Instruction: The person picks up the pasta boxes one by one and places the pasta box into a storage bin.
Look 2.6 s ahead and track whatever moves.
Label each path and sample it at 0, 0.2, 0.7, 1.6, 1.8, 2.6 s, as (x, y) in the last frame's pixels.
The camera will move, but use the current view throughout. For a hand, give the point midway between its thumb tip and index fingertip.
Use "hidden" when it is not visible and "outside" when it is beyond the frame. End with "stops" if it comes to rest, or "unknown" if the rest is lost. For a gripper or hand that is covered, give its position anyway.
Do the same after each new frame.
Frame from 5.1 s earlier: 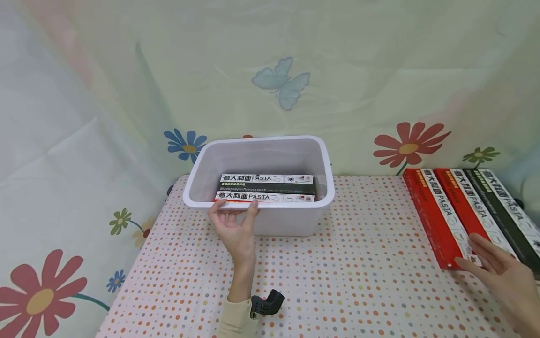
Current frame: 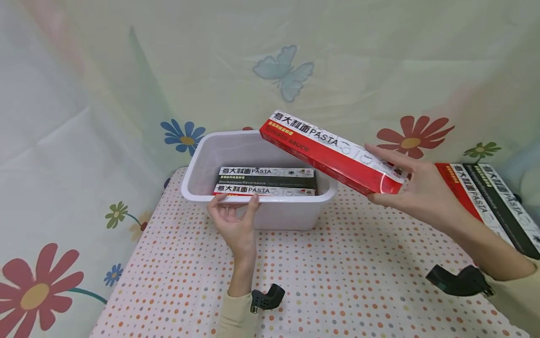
red and white pasta box: (332, 155) (301, 154) (272, 170) (262, 180) (261, 179) hidden
right hand: (382, 172) (347, 161) (312, 169) (296, 177) (297, 176) unknown

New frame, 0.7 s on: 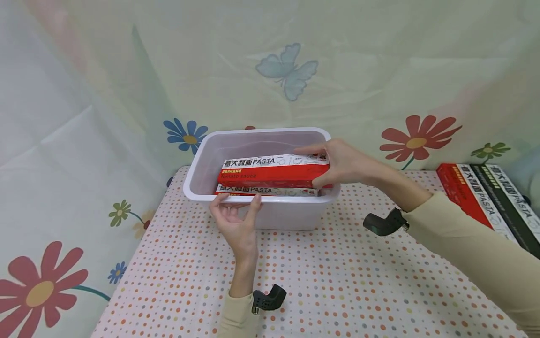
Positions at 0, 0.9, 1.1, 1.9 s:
red and white pasta box: (274, 170) (264, 180) (263, 179) hidden
right hand: (315, 169) (299, 177) (300, 176) unknown

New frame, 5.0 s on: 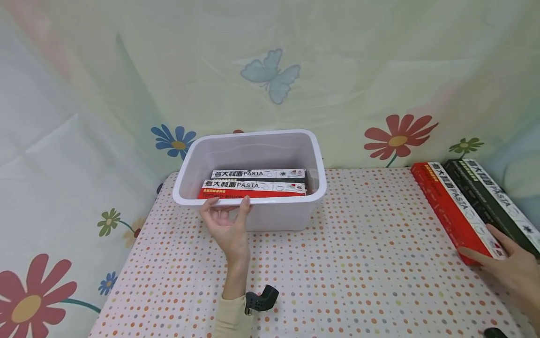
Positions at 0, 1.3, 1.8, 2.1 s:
red and white pasta box: (456, 212) (412, 194) (343, 154) (300, 144)
right hand: (494, 238) (456, 212) (395, 167) (353, 145)

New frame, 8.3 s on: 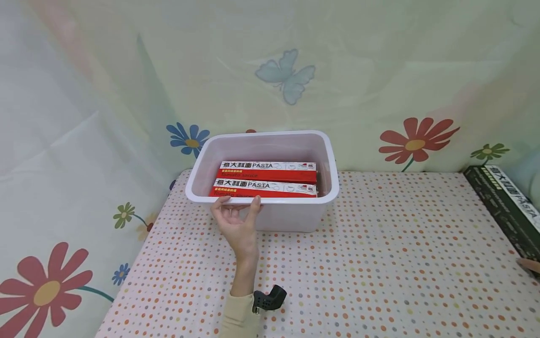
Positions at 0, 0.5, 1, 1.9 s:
black and white pasta box: hidden hidden (473, 211) (315, 155)

